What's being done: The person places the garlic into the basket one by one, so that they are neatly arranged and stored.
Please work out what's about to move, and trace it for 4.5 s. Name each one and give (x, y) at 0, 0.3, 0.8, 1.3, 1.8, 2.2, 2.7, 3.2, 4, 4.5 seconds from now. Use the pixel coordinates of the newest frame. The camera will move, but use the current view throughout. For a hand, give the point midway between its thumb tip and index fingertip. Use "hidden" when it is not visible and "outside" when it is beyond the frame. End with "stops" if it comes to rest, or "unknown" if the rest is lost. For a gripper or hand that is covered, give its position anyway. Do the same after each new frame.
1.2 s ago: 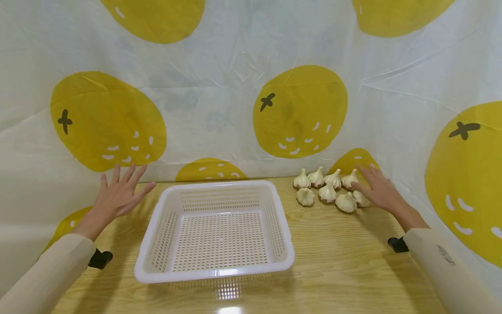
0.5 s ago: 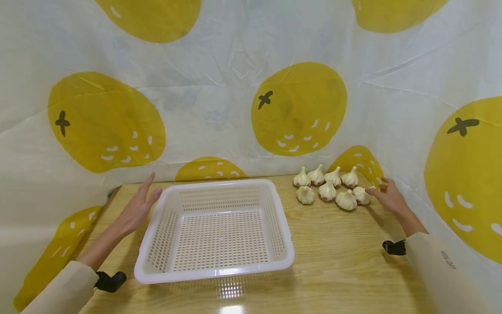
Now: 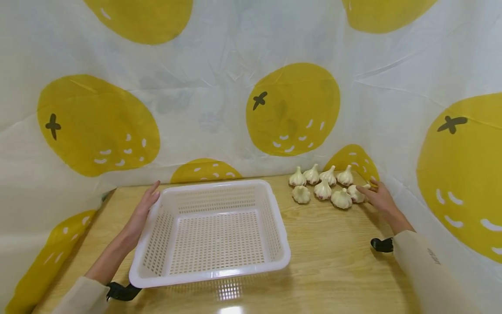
white garlic bulb: (357, 194) (357, 193) (356, 192) (358, 193) (362, 191) (359, 187) (352, 180) (342, 175) (323, 167) (310, 165)
left hand: (163, 188) (167, 194) (171, 196) (172, 197) (170, 196) stops
right hand: (373, 182) (369, 184) (361, 187) (362, 187) (366, 185) (363, 180) (356, 175) (345, 169) (325, 162) (311, 159)

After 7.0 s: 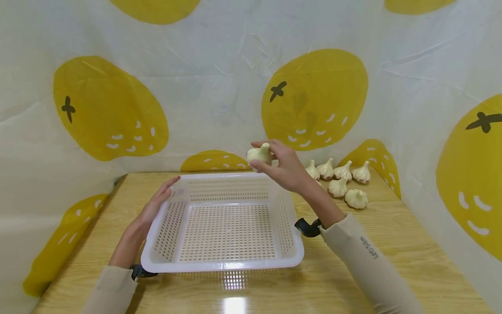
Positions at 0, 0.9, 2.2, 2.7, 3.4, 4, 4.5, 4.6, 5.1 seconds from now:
white garlic bulb: (259, 158) (237, 161) (208, 179) (203, 180) (196, 185) (196, 190) (194, 198) (193, 200) (192, 205)
right hand: (257, 155) (233, 160) (202, 180) (198, 181) (196, 185) (195, 191) (193, 199) (193, 202) (195, 205)

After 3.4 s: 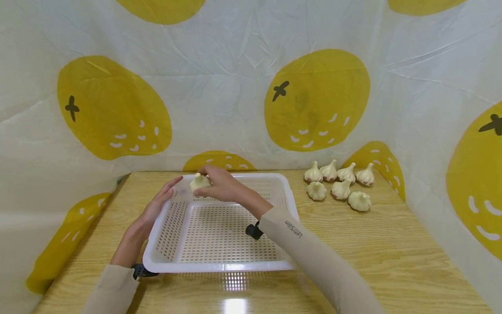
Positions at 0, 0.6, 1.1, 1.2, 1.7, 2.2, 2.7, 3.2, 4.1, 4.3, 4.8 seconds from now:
white garlic bulb: (200, 185) (199, 190) (197, 199) (196, 200) (195, 206) stops
right hand: (199, 186) (198, 191) (197, 199) (196, 202) (198, 206) (198, 210) (199, 210) (199, 209) (199, 205) (200, 203) (197, 192)

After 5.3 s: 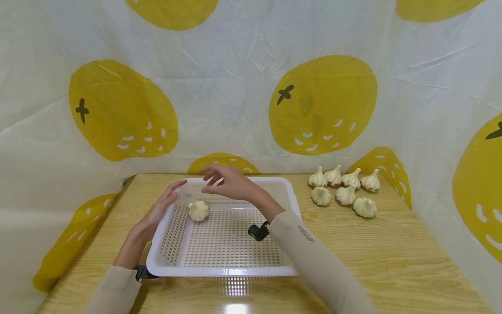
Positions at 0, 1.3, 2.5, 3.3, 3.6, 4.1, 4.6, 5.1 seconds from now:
right hand: (204, 183) (286, 162) (358, 173) (372, 183) (372, 188) (371, 196) (369, 203) (368, 203)

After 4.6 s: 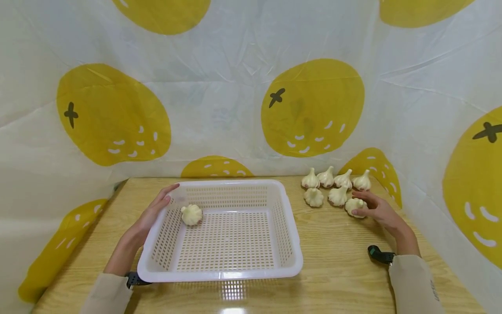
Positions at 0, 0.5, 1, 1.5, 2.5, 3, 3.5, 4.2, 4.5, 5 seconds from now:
white garlic bulb: (356, 208) (356, 207) (357, 205) (359, 198) (345, 184) (340, 182) (330, 179) (312, 178) (301, 175) (277, 176)
right hand: (360, 203) (359, 203) (360, 202) (363, 196) (350, 182) (344, 178) (333, 178) (314, 178) (303, 175) (279, 176)

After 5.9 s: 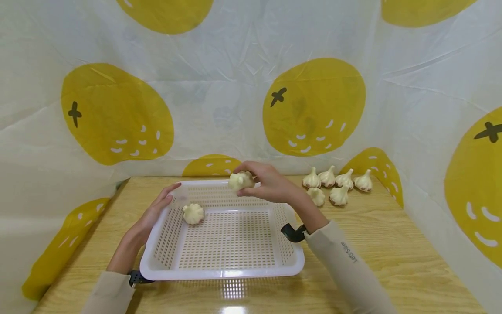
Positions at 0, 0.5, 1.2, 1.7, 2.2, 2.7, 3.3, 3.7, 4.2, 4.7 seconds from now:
white garlic bulb: (241, 182) (227, 190) (218, 203) (216, 209) (215, 211) stops
right hand: (240, 186) (226, 193) (219, 205) (219, 208) (218, 211) (218, 214) (217, 212) (218, 212) (219, 211) (218, 204)

